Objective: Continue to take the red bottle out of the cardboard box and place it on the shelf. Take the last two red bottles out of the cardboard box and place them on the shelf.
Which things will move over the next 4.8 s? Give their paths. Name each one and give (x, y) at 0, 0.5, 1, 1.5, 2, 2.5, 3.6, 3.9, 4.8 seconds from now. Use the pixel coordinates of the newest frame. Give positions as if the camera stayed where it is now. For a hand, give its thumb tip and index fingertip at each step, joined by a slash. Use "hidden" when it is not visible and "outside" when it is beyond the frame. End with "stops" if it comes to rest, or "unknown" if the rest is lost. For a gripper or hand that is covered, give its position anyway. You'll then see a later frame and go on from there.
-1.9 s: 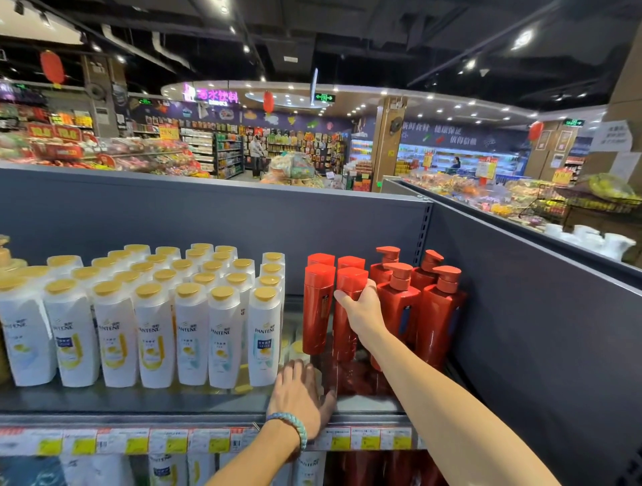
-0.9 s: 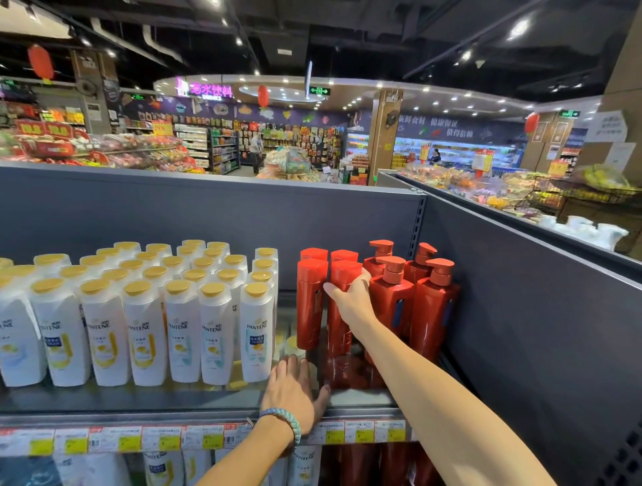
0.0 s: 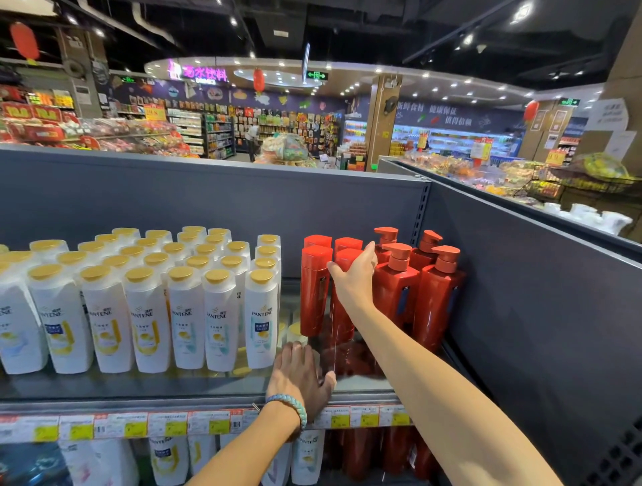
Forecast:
left hand: (331, 367)/(309, 345) (331, 369)/(309, 350) (347, 347)/(321, 313) (427, 432)/(389, 350) unknown
right hand: (331, 260)/(373, 240) (323, 253)/(357, 226) (340, 274)/(364, 241) (478, 434)/(493, 364) unknown

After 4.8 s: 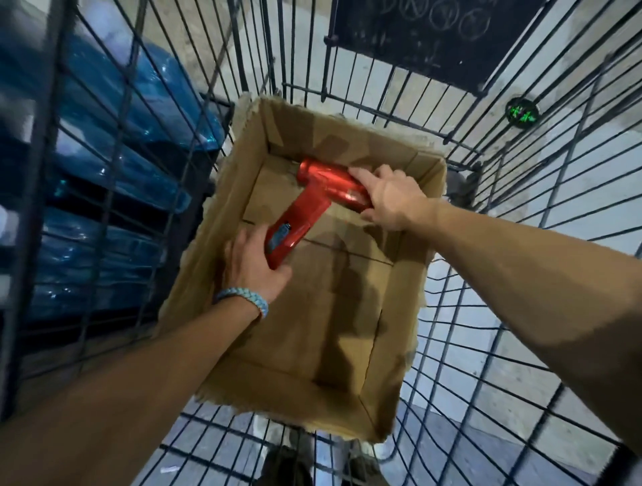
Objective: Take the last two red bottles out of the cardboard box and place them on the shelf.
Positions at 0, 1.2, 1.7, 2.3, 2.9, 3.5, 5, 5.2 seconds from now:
red flip-cap shampoo bottle: (294, 226) (135, 163) hidden hidden hidden hidden hidden hidden
left hand: (286, 266)/(269, 225) (211, 302)/(143, 158) unknown
right hand: (361, 212)/(353, 163) outside unknown

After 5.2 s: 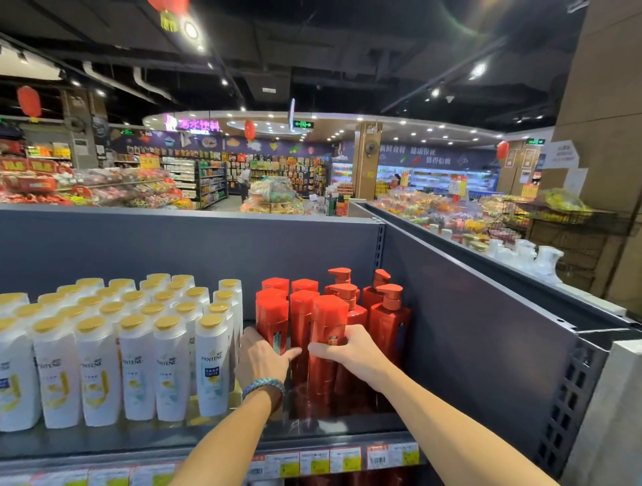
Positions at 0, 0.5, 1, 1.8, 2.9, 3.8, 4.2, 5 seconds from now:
red flip-cap shampoo bottle: (325, 348) (326, 352) (334, 355) (330, 355) (321, 347) (301, 352) stops
left hand: (306, 347)/(276, 356) (299, 346)/(265, 357) (299, 349)/(270, 365) (299, 350)/(262, 362) (295, 398)/(271, 384) (292, 417)/(268, 400) stops
right hand: (309, 344)/(311, 341) (308, 345)/(312, 339) (314, 346)/(317, 340) (310, 348)/(312, 343) (306, 339)/(306, 332) (296, 345)/(304, 326) (291, 340)/(303, 323) (293, 341)/(310, 326)

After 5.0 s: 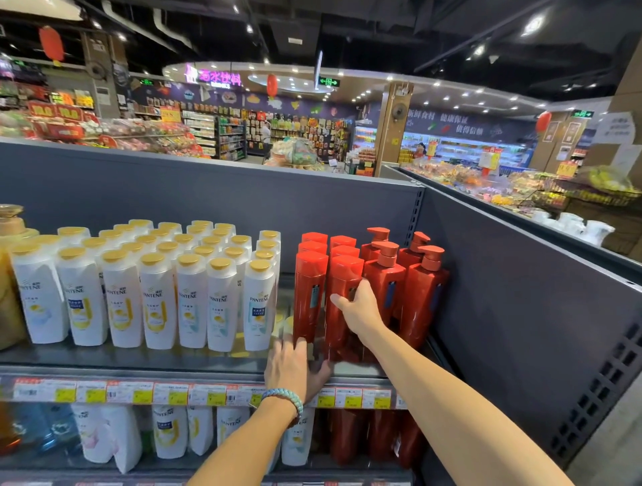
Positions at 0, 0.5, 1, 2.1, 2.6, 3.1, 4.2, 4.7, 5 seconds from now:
red flip-cap shampoo bottle: (308, 297) (308, 297) (308, 297) (308, 300) (309, 300) (310, 301) (311, 302) (324, 285) (324, 285)
red flip-cap shampoo bottle: (341, 302) (341, 303) (342, 311) (341, 308) (342, 307) (343, 309) (342, 309) (347, 315) (347, 315)
left hand: (330, 358)/(305, 344) (328, 358)/(304, 343) (312, 315)/(305, 307) (326, 267)/(313, 240) (327, 266)/(316, 249) (328, 264)/(316, 248) (324, 264)/(314, 250) (342, 248)/(327, 230) (400, 261)/(392, 228)
right hand: (334, 292)/(348, 280) (330, 295)/(351, 281) (351, 280)/(375, 259) (340, 273)/(347, 249) (341, 268)/(344, 249) (339, 270)/(347, 246) (341, 270)/(348, 244) (363, 261)/(369, 238) (423, 259)/(434, 236)

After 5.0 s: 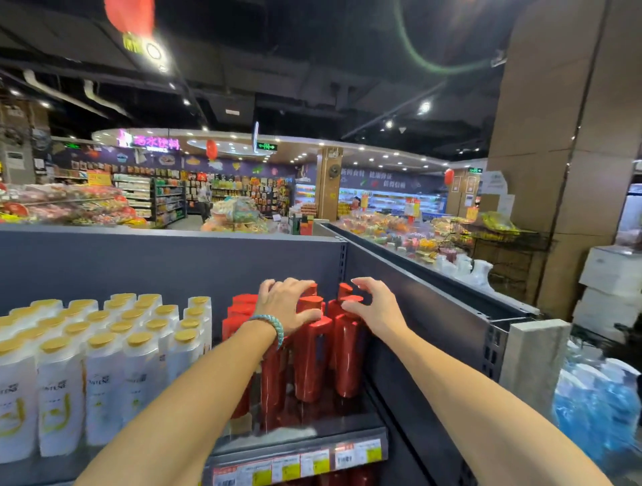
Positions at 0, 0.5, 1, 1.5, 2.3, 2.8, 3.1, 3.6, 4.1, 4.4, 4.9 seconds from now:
left hand: (322, 311)/(314, 281) (334, 314)/(320, 286) (335, 321)/(325, 293) (331, 326)/(323, 297) (334, 326)/(326, 294) (336, 324)/(327, 292) (337, 327)/(326, 292) (329, 282)/(314, 261) (321, 280)/(319, 254) (318, 286)/(321, 269) (315, 279)/(319, 277)
right hand: (343, 307)/(351, 285) (346, 320)/(352, 288) (341, 331)/(348, 294) (342, 329)/(348, 296) (342, 334)/(349, 294) (340, 332)/(347, 299) (341, 334)/(346, 299) (336, 315)/(350, 277) (330, 277)/(333, 264) (336, 293)/(337, 280) (338, 290)/(335, 271)

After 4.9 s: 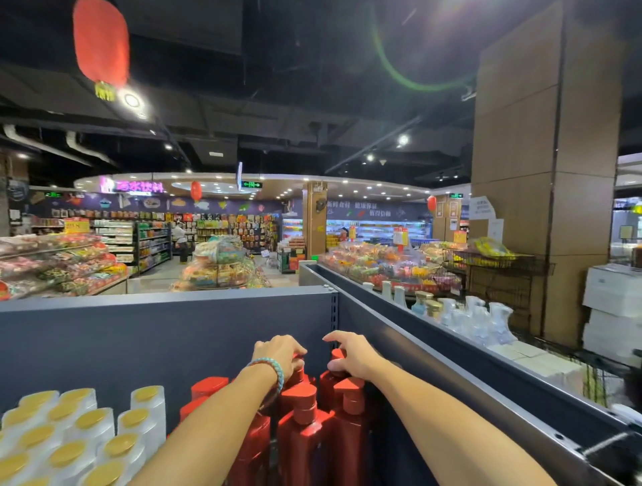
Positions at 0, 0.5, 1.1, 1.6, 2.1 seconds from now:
left hand: (301, 353)/(305, 347) (304, 365)/(305, 357) (311, 368)/(309, 362) stops
right hand: (331, 363)/(325, 337) (330, 368)/(324, 339) (333, 376)/(332, 364) (328, 374)/(330, 359) (328, 372)/(330, 359)

